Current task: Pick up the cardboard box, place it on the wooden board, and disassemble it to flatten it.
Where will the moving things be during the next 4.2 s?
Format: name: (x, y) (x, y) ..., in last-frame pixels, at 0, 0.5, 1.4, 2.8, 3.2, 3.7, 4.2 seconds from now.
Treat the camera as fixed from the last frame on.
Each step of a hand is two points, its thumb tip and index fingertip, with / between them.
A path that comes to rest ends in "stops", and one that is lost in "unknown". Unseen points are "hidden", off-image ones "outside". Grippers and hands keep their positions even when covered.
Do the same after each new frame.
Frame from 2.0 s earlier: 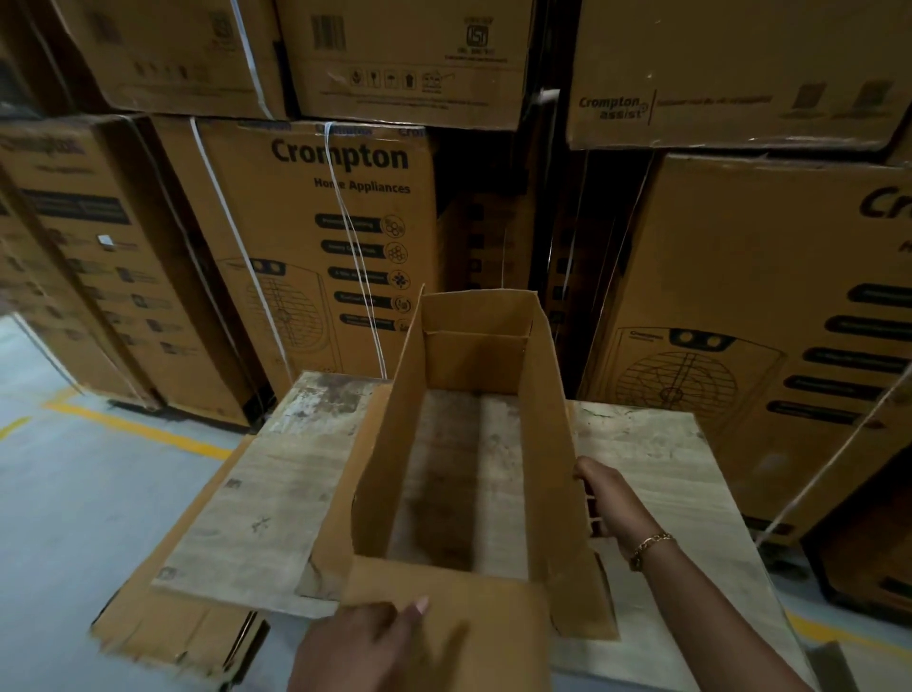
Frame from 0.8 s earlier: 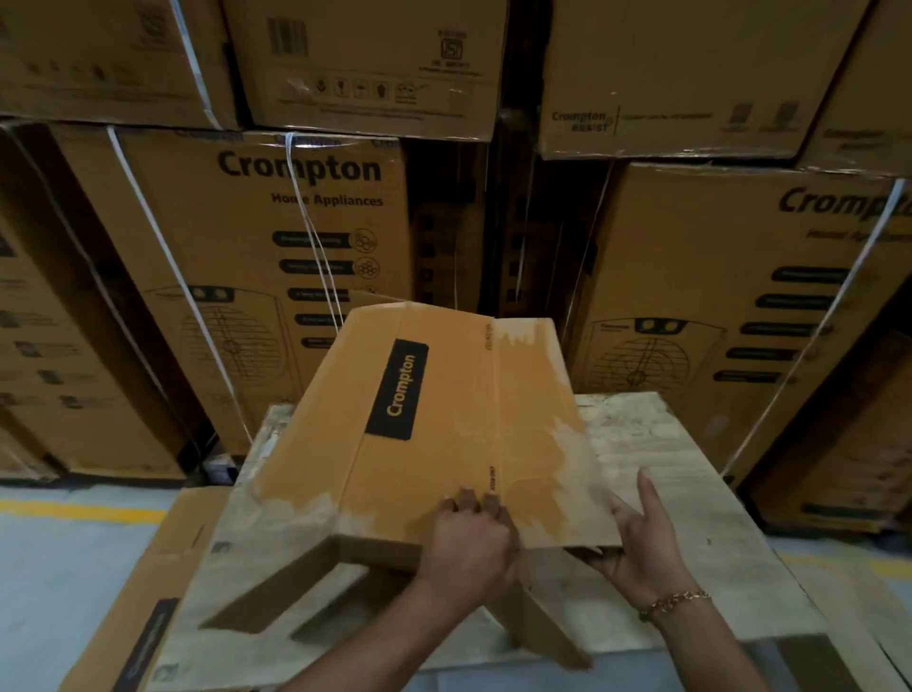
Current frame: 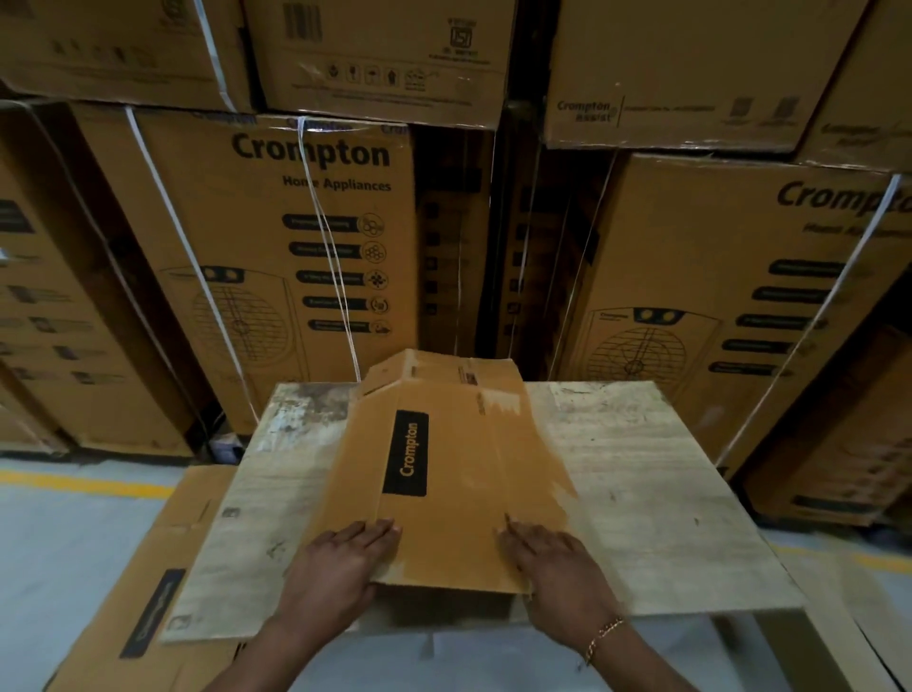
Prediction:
brown Crompton cardboard box: (445, 478) (471, 502) (467, 523) outside outside outside (101, 555)
left hand: (356, 634)/(394, 562) (299, 651)/(341, 603) (354, 635)/(338, 657) outside outside outside outside
right hand: (530, 600)/(497, 533) (643, 635)/(600, 588) (594, 622)/(603, 644) (184, 600)/(200, 605) (90, 584)/(123, 591) (86, 558)/(105, 601) (155, 599)/(161, 619)

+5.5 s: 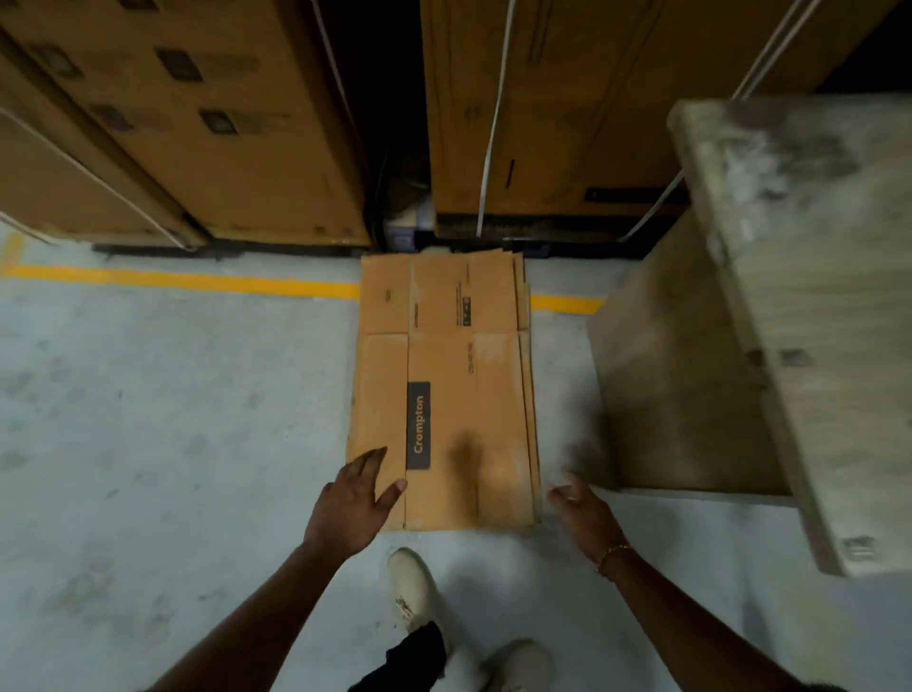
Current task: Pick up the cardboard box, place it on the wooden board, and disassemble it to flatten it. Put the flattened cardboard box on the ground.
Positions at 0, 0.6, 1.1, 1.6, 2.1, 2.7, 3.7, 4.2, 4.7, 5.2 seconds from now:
left hand: (404, 476)/(381, 447) outside outside outside outside outside outside outside outside outside
right hand: (546, 486)/(560, 472) outside outside outside outside outside outside outside outside outside

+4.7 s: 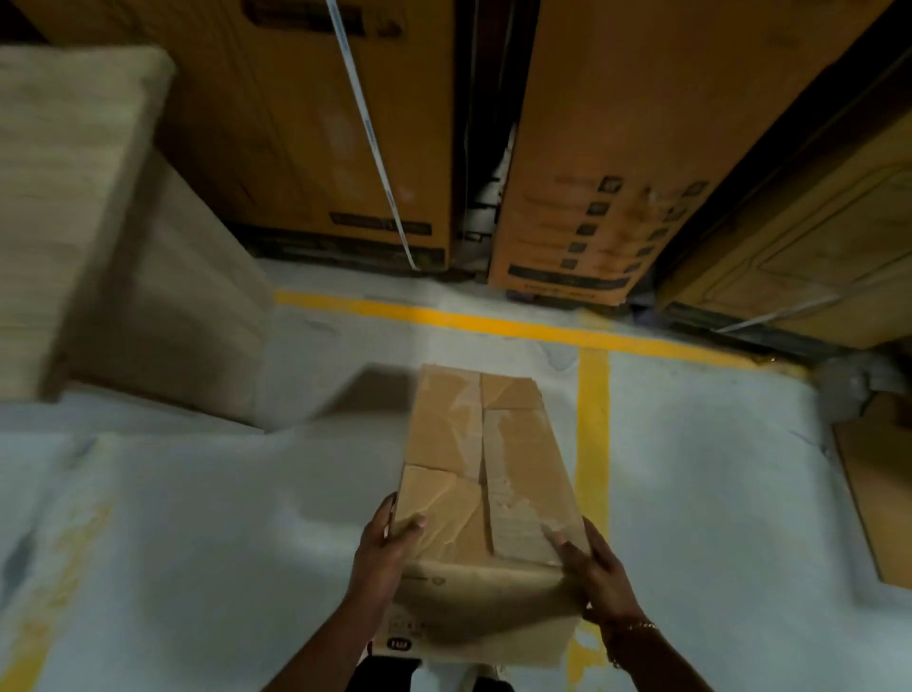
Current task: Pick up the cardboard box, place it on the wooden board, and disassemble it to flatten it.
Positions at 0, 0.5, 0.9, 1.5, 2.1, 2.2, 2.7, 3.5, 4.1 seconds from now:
tan Mi cardboard box: (484, 507) (320, 323) outside outside outside outside outside outside outside
left hand: (424, 514)/(406, 500) (52, 488)/(10, 429) unknown
right hand: (554, 535)/(559, 513) (439, 428)/(484, 338) unknown

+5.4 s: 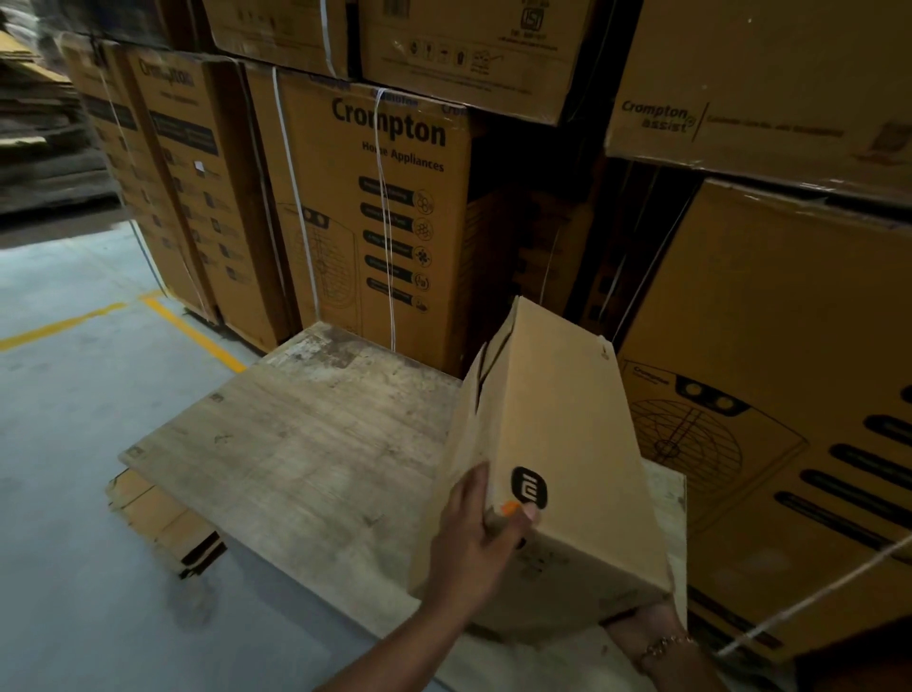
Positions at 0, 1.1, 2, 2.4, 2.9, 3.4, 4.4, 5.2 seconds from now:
tan Mi cardboard box: (542, 471) (440, 471) (457, 467) (470, 455) (472, 468) (485, 467) (439, 461) (440, 464)
left hand: (533, 505)/(489, 457) (353, 518)/(365, 540) (432, 538)/(440, 448) (445, 595)/(433, 535) (407, 673)/(418, 565) (416, 634)/(432, 535) (364, 499)/(356, 455) (377, 480)/(351, 421)
right hand: (633, 543)/(601, 551) (450, 522)/(482, 456) (498, 464)/(503, 445) (575, 432)/(563, 427) (587, 465)/(567, 452) (615, 508)/(611, 464) (526, 525)/(532, 472) (495, 487)/(515, 431)

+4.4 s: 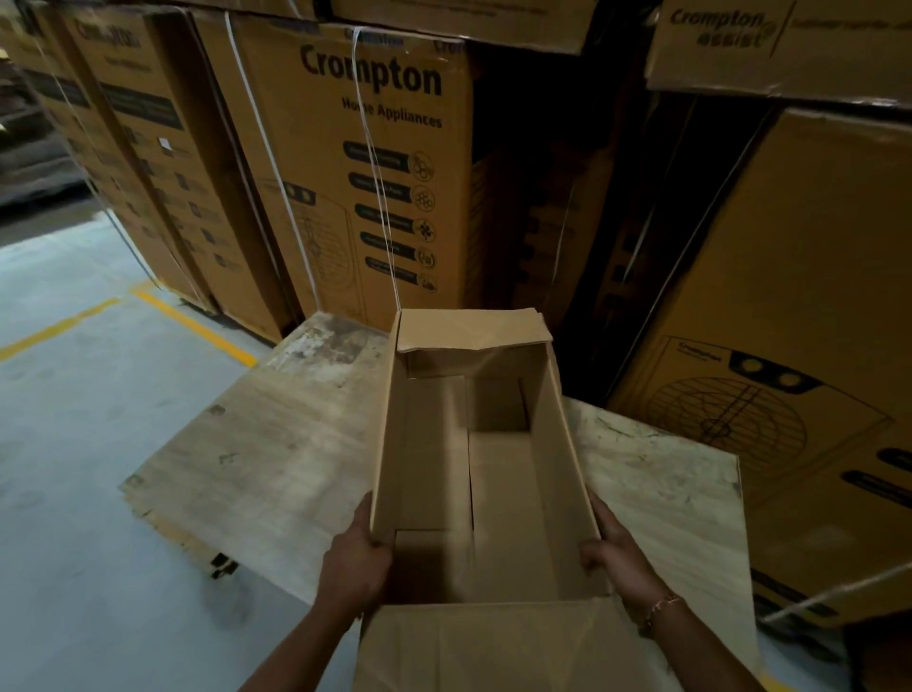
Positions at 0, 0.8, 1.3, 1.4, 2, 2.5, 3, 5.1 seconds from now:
tan Mi cardboard box: (470, 485) (472, 491) (481, 480) (480, 474) (487, 434) (485, 441) (490, 423) (490, 411)
left hand: (389, 539)/(374, 485) (401, 515)/(364, 447) (410, 456)/(375, 402) (410, 431)/(378, 384) (407, 416)/(384, 372) (408, 416)/(389, 370) (404, 413)/(384, 372) (447, 450)/(459, 459)
right hand: (580, 559)/(578, 487) (538, 514)/(556, 444) (487, 646)/(457, 615) (486, 642)/(458, 620) (481, 335)/(497, 294) (490, 326)/(509, 321) (533, 347)/(543, 309) (526, 460)/(573, 429)

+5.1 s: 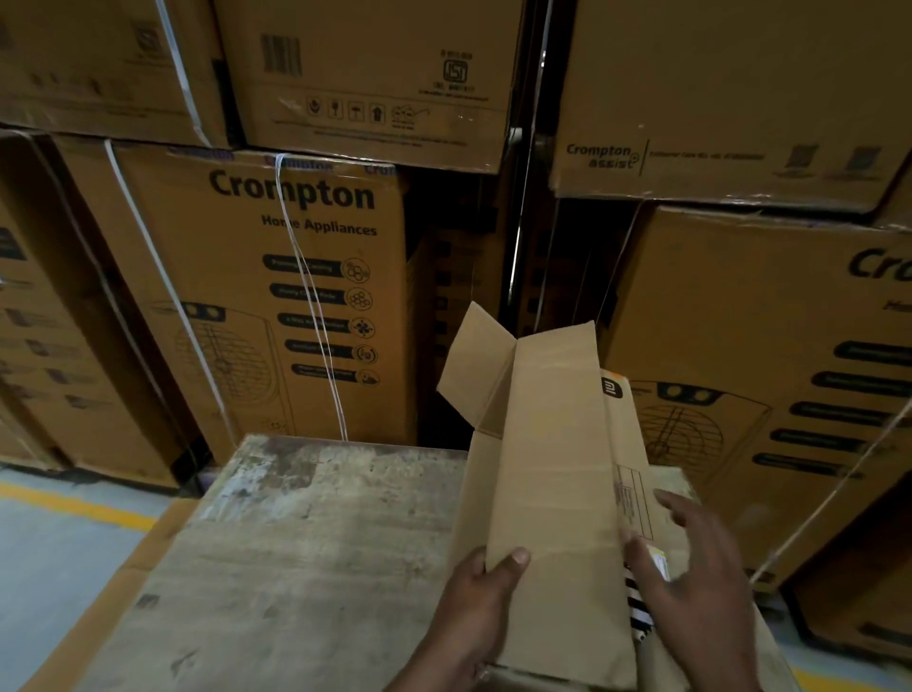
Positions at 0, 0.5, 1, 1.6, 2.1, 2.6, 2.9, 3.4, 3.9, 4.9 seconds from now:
tan Mi cardboard box: (549, 499) (540, 479) (476, 545) (471, 550) (477, 555) (473, 553) (482, 560) (493, 587) (499, 602) (513, 572)
left hand: (532, 553)/(527, 558) (435, 506)/(465, 527) (258, 670)/(283, 675) (465, 679)/(462, 548) (458, 684)/(455, 549) (463, 688)/(453, 558) outside/(456, 564) outside/(453, 606) outside/(455, 668) (439, 632)/(374, 579)
right hand: (619, 537)/(649, 494) (611, 565)/(624, 495) (437, 648)/(439, 562) (465, 576)/(526, 513) (462, 552)/(530, 502) (476, 531)/(526, 495) (503, 520)/(520, 510) (543, 512)/(547, 514) (566, 496)/(570, 505) (675, 615)/(664, 575)

